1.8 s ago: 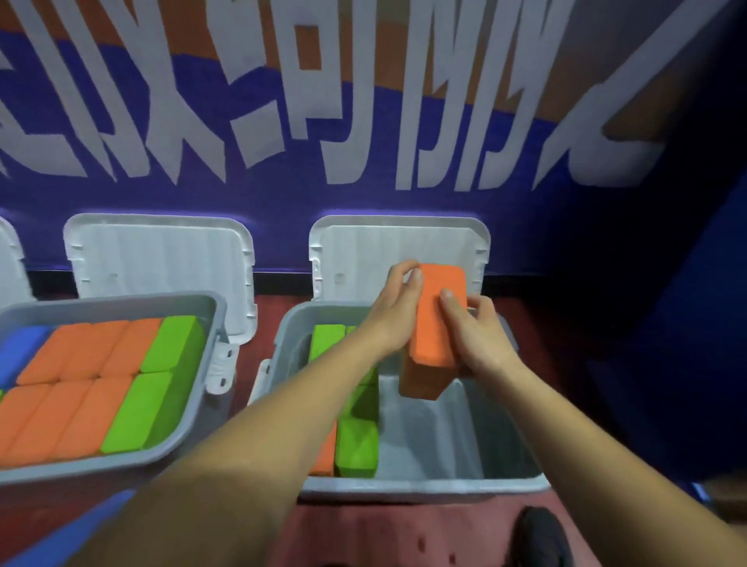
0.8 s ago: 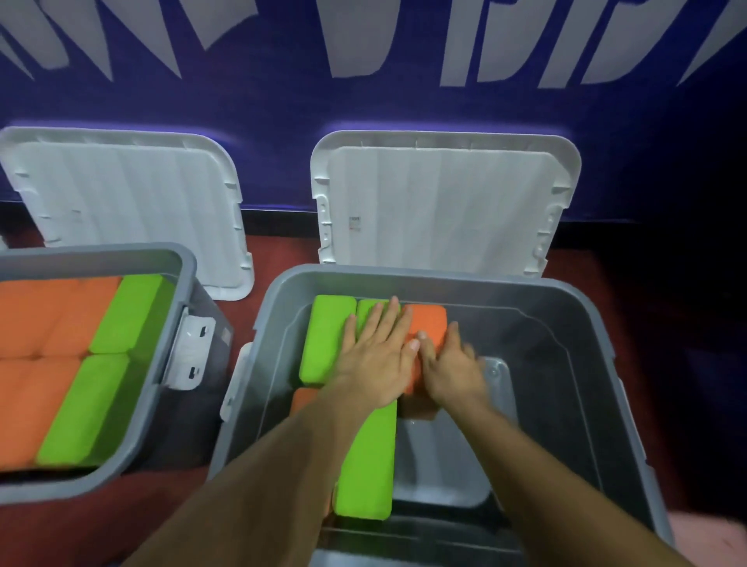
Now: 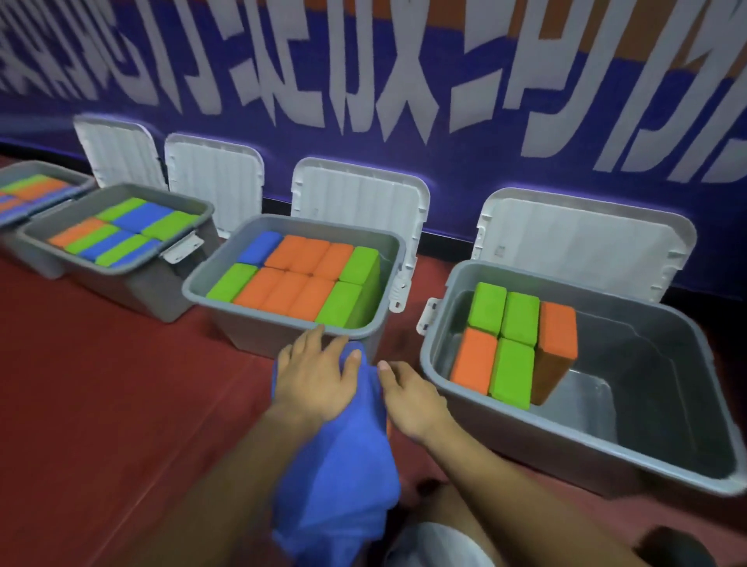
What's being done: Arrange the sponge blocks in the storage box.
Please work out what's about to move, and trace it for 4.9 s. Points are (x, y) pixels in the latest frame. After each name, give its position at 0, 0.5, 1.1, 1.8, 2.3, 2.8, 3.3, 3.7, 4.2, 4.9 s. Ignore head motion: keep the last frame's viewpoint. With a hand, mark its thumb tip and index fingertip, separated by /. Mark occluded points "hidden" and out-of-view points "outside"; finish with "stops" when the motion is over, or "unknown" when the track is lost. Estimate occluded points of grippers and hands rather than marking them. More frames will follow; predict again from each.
blue sponge block: (338, 438) (374, 387) (627, 337) (585, 363) (537, 380) (546, 395) stops
blue sponge block: (327, 540) (327, 540) (327, 540) (327, 540) (327, 540) (327, 540) (339, 454) (341, 411) (655, 272) (651, 305)
left hand: (357, 351)/(344, 334) (385, 321)/(360, 289) (644, 295)/(623, 282) (584, 324)/(583, 313) (546, 354)/(540, 352) (516, 334)/(503, 322) (354, 390)/(339, 371) (348, 372)/(321, 348) (630, 228)/(574, 239) (640, 291)/(618, 285)
right hand: (381, 361)/(383, 371) (433, 311)/(421, 336) (650, 292)/(668, 302) (594, 327)/(612, 323) (538, 368)/(558, 358) (534, 345)/(549, 326) (376, 399)/(389, 388) (397, 360)/(391, 372) (703, 233)/(621, 266) (645, 299)/(661, 295)

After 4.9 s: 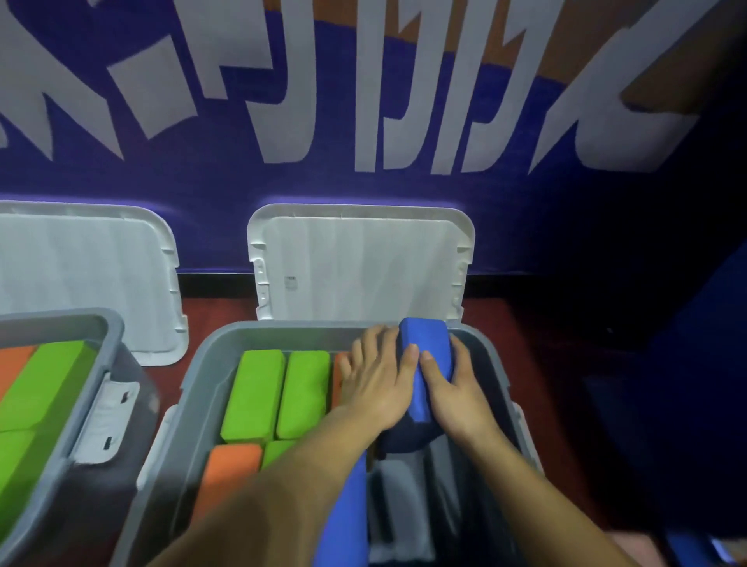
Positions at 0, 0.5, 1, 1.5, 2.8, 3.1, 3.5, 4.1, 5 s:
blue sponge block: (423, 376) (400, 386) stops
blue sponge block: hidden hidden hidden hidden hidden outside (397, 509) (393, 498) (401, 508)
left hand: (413, 345)/(399, 327) (388, 386)/(381, 372) (295, 444)/(292, 390) outside (268, 492)/(289, 356) (426, 420)/(405, 367) (381, 450)/(372, 404) (368, 480)/(358, 455) outside
right hand: (425, 350)/(444, 331) (398, 379)/(421, 363) (329, 405)/(342, 373) outside (318, 419)/(411, 345) (422, 442)/(467, 380) (401, 446)/(426, 414) (399, 465)/(428, 436) outside

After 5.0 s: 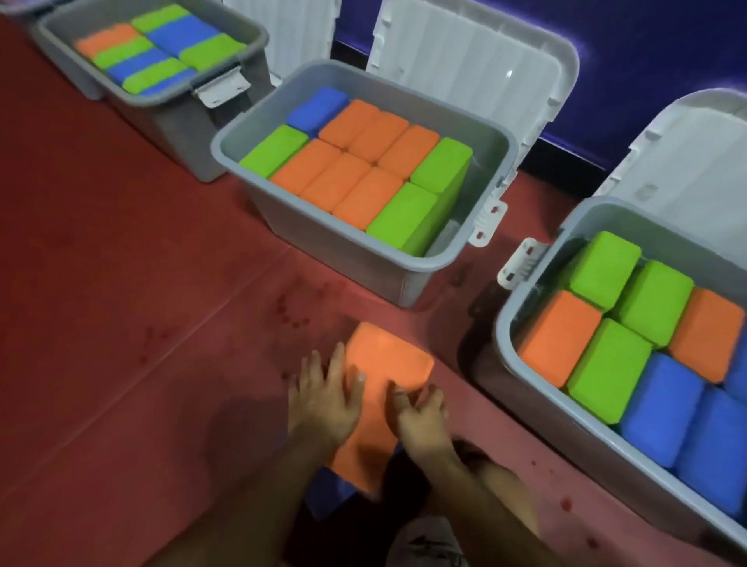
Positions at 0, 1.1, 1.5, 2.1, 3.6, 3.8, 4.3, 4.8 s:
orange sponge block: (376, 403) outside outside outside outside stops
blue sponge block: (327, 491) (327, 491) (327, 491) (327, 491) (327, 491) (327, 491) (342, 433) (356, 406)
right hand: (395, 388)/(423, 391) outside outside outside (585, 338)/(583, 310) (437, 365)/(439, 347) (388, 408)/(407, 389) (393, 379)/(398, 374)

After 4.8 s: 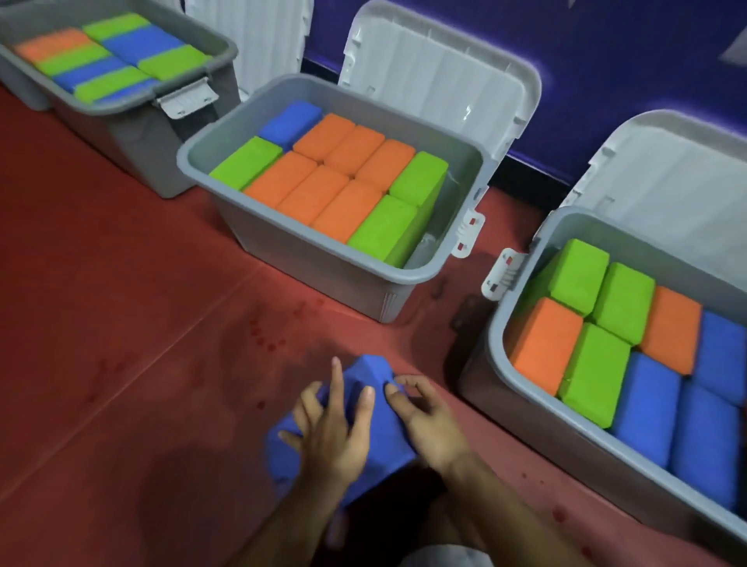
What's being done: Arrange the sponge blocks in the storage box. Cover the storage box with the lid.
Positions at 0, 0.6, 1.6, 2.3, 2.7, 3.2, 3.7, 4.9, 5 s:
blue sponge block: (350, 430) hidden outside outside outside outside outside outside hidden
left hand: (364, 393)/(332, 358) outside outside (726, 455)/(707, 415) (736, 441)/(696, 416) (698, 410)/(682, 372) (679, 378)/(656, 332) outside outside
right hand: (384, 397)/(389, 392) outside outside outside outside/(743, 439) outside/(746, 420) (715, 402)/(732, 384) outside outside

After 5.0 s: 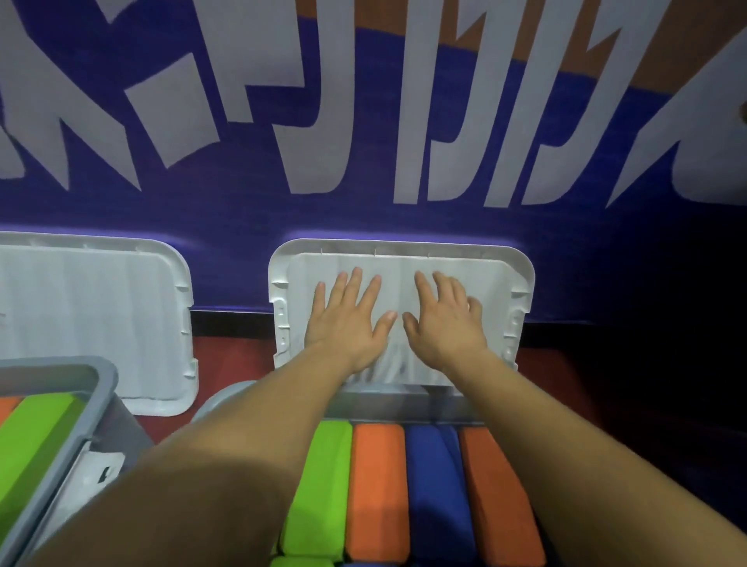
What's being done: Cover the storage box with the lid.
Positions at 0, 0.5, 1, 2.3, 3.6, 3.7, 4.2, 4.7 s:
white plastic box lid: (399, 313) (399, 313) (409, 334) (400, 527) (334, 555) (337, 554) (335, 564) (426, 566)
left hand: (390, 308)/(375, 270) (385, 266)/(374, 227) (389, 254)/(361, 279) outside outside/(476, 560) outside outside/(476, 560) outside/(206, 520)
right hand: (405, 308)/(421, 269) (410, 281)/(421, 233) (404, 268)/(429, 281) outside outside outside outside/(630, 565) outside/(370, 556)

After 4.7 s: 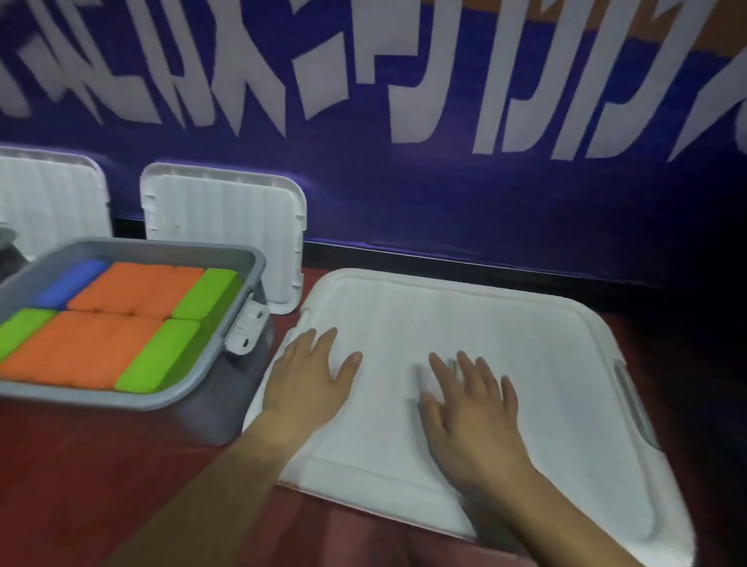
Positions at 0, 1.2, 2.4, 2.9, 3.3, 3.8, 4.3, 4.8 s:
white plastic box lid: (467, 409) (481, 404) (521, 449) stops
white plastic box lid: (225, 222) (225, 222) (225, 222) (225, 222) (224, 228) (187, 242) (143, 272) (127, 326)
left hand: (358, 353)/(332, 327) (312, 342)/(292, 311) (157, 102)/(171, 101) (199, 156)/(206, 147) (204, 175)/(210, 164) (155, 173)/(154, 196) (44, 265)/(68, 244) (81, 308)/(103, 292)
right hand: (431, 389)/(437, 348) (353, 398)/(360, 360) (184, 131)/(207, 124) (220, 169)/(239, 160) (227, 182)/(251, 173) (152, 175)/(195, 201) (49, 267)/(107, 270) (121, 315)/(140, 317)

